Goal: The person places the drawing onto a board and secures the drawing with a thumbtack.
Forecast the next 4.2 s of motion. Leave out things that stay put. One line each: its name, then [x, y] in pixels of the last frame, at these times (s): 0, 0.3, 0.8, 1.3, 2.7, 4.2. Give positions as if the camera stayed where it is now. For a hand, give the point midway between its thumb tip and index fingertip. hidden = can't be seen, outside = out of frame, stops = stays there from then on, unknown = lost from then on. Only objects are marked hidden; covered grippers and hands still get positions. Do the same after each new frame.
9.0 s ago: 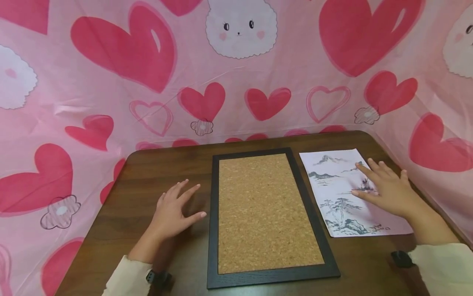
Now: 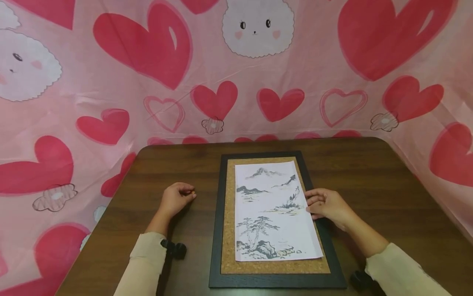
small orange thumbtack: hidden hidden [196, 192] [206, 183] [237, 179] [258, 170]
left hand: [193, 193] [192, 193] [195, 192] [206, 184] [236, 183] [257, 170]

